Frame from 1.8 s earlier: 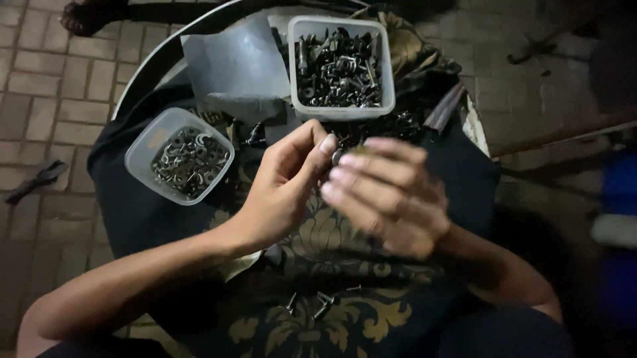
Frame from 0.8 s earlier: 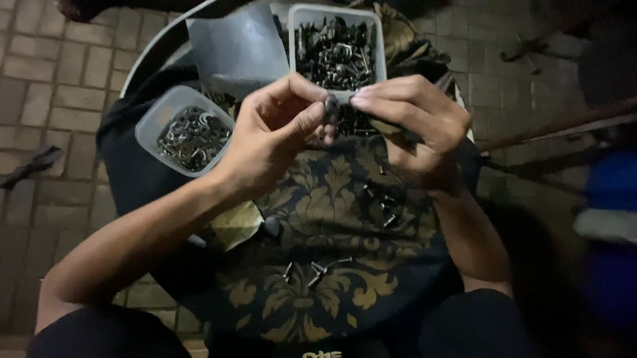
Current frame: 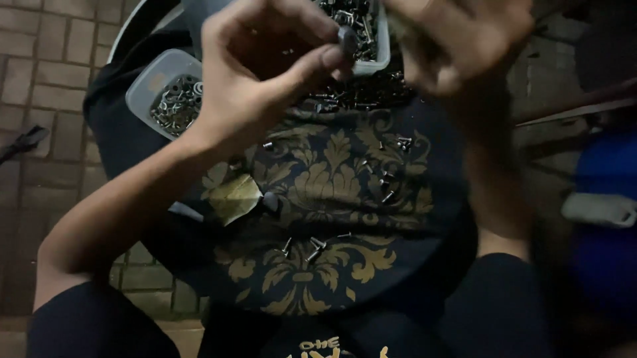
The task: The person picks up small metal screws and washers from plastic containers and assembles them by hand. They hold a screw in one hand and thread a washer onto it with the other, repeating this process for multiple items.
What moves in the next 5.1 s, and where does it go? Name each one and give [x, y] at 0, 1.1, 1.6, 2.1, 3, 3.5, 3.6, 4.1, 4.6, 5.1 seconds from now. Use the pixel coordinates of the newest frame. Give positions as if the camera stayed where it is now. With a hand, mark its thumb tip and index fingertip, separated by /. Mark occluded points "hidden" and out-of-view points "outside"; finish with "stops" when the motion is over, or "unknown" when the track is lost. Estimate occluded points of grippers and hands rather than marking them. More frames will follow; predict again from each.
round-head metal screw: [346, 39] [327, 73] [333, 86] stops
small folded sandpaper piece: hidden [399, 65] [374, 49] [393, 42] [374, 68] [380, 65] [378, 65] [375, 81] [372, 75] [370, 67]
left hand: [333, 67]/[329, 41] [321, 68]/[323, 70] [327, 80]/[328, 83] [329, 87]/[328, 90] [331, 86]/[329, 92] [333, 88]/[329, 93] [332, 88]/[330, 93] [331, 87]/[330, 94] [329, 85]/[328, 90] [330, 82]/[329, 89]

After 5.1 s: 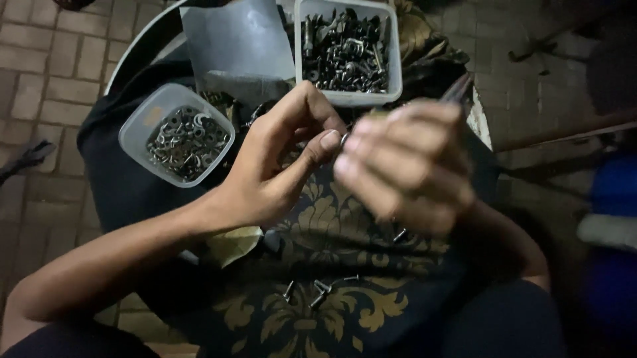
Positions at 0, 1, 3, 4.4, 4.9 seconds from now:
round-head metal screw: [344, 140] [342, 135] [350, 123] hidden [354, 131]
small folded sandpaper piece: [383, 117] hidden [385, 168] hidden [392, 112]
left hand: [337, 135]/[336, 139] [334, 133]/[332, 136] [332, 130]/[346, 123] [350, 119]/[338, 135] [348, 121]/[339, 137]
right hand: [348, 153]/[346, 156] [341, 151]/[340, 153] [367, 176]/[352, 157] [350, 147]/[356, 147] [344, 152]/[340, 160]

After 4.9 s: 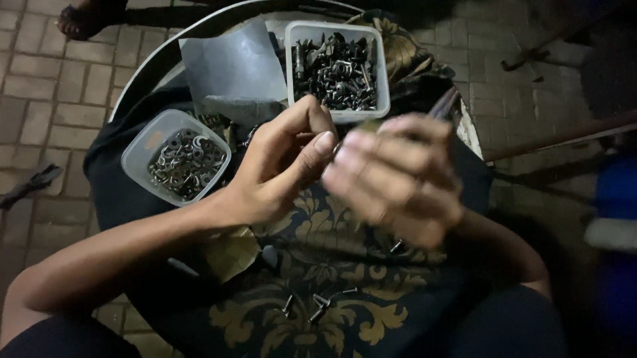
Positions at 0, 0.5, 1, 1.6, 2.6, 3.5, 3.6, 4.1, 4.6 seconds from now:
round-head metal screw: [336, 148] [327, 136] [330, 137] [331, 145] stops
small folded sandpaper piece: [372, 129] [378, 136] [384, 143] [379, 155] [374, 154] [367, 142] [376, 131] [367, 120] [368, 134]
left hand: [329, 140]/[323, 155] [320, 123]/[320, 141] [321, 127]/[322, 141] [326, 129]/[317, 150] [323, 125]/[313, 145] [323, 130]/[319, 149] [323, 128]/[316, 151] [322, 130]/[318, 151] [323, 125]/[316, 147]
right hand: [331, 168]/[326, 176] [390, 182]/[376, 118] [365, 152]/[349, 131] [340, 146]/[340, 144] [343, 142]/[333, 143] [322, 158]/[319, 175] [338, 152]/[327, 155] [325, 161]/[319, 164] [330, 174]/[318, 174]

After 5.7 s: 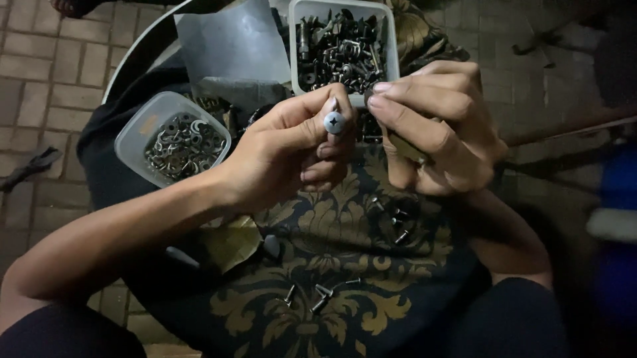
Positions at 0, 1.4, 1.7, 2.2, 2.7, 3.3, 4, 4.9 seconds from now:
round-head metal screw: [333, 122] [342, 130] [353, 126] [364, 153] [358, 157] [342, 123] [358, 120] [360, 151]
small folded sandpaper piece: [406, 144] [370, 113] [406, 111] [397, 124] [399, 117] [388, 123] [401, 122] [409, 125]
left hand: [336, 115]/[336, 134] [339, 119]/[350, 123] [346, 131]/[344, 133] [357, 145]/[347, 149] [352, 143]/[349, 147] [333, 115]/[335, 120] [349, 125]/[356, 119] [326, 127]/[351, 147]
right hand: [382, 124]/[376, 106] [388, 107]/[392, 97] [379, 123]/[358, 116] [351, 175]/[363, 142] [367, 153]/[358, 142] [383, 113]/[364, 110] [362, 130]/[366, 105] [369, 142]/[368, 148]

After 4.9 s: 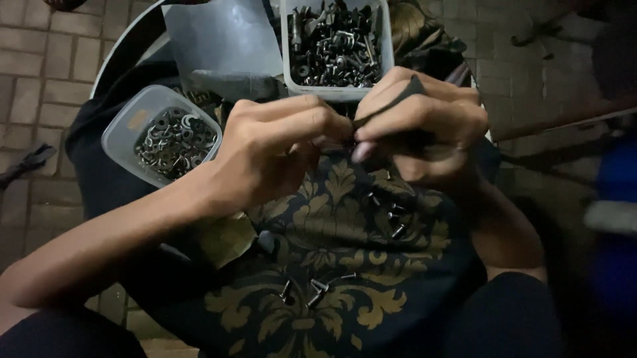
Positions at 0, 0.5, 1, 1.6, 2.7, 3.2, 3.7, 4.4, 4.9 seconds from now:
round-head metal screw: [351, 142] [345, 140] [340, 118] [345, 116] hidden [340, 118] [345, 121] [344, 117] [318, 91]
small folded sandpaper piece: [400, 114] [399, 115] [389, 116] [392, 115] [392, 135] [391, 106] [384, 102] [379, 110] hidden
left hand: [315, 118]/[342, 138] [334, 134]/[345, 134] [332, 118]/[337, 124] [327, 112]/[332, 118] [326, 149]/[347, 137] [339, 130]/[336, 113] [337, 132]/[350, 114] [335, 127]/[341, 119] [314, 102]/[322, 102]
right hand: [360, 133]/[359, 139] [363, 130]/[358, 132] [351, 136]/[356, 103] [343, 125]/[345, 103] [343, 132]/[353, 127] [379, 100]/[404, 69] [391, 147]/[388, 130] [378, 127]/[371, 116] [347, 111]/[328, 91]

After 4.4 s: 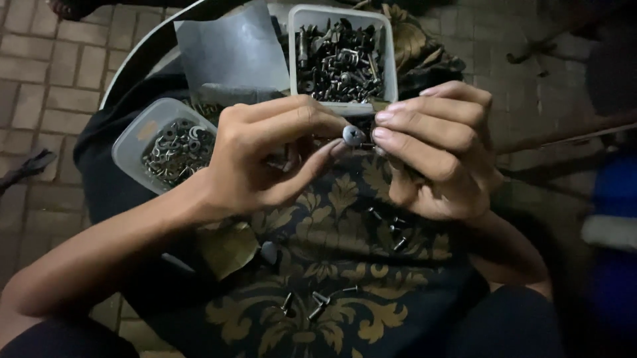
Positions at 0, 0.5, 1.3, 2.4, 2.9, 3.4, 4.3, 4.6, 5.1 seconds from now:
round-head metal screw: [352, 135] [329, 111] [327, 111] hidden hidden hidden hidden hidden [372, 171]
left hand: [343, 145]/[349, 137] [324, 122]/[332, 121] [317, 122]/[334, 139] [318, 127]/[330, 143] [331, 164]/[351, 144] [352, 190]/[362, 172] [337, 171]/[358, 165] [346, 183]/[357, 172] [360, 194]/[369, 170]
right hand: [386, 146]/[379, 135] [355, 130]/[338, 111] [347, 135]/[350, 132] [337, 127]/[336, 112] [362, 122]/[334, 83] [338, 116]/[323, 86] [377, 101]/[360, 75] [368, 109]/[361, 89] [402, 90]/[388, 75]

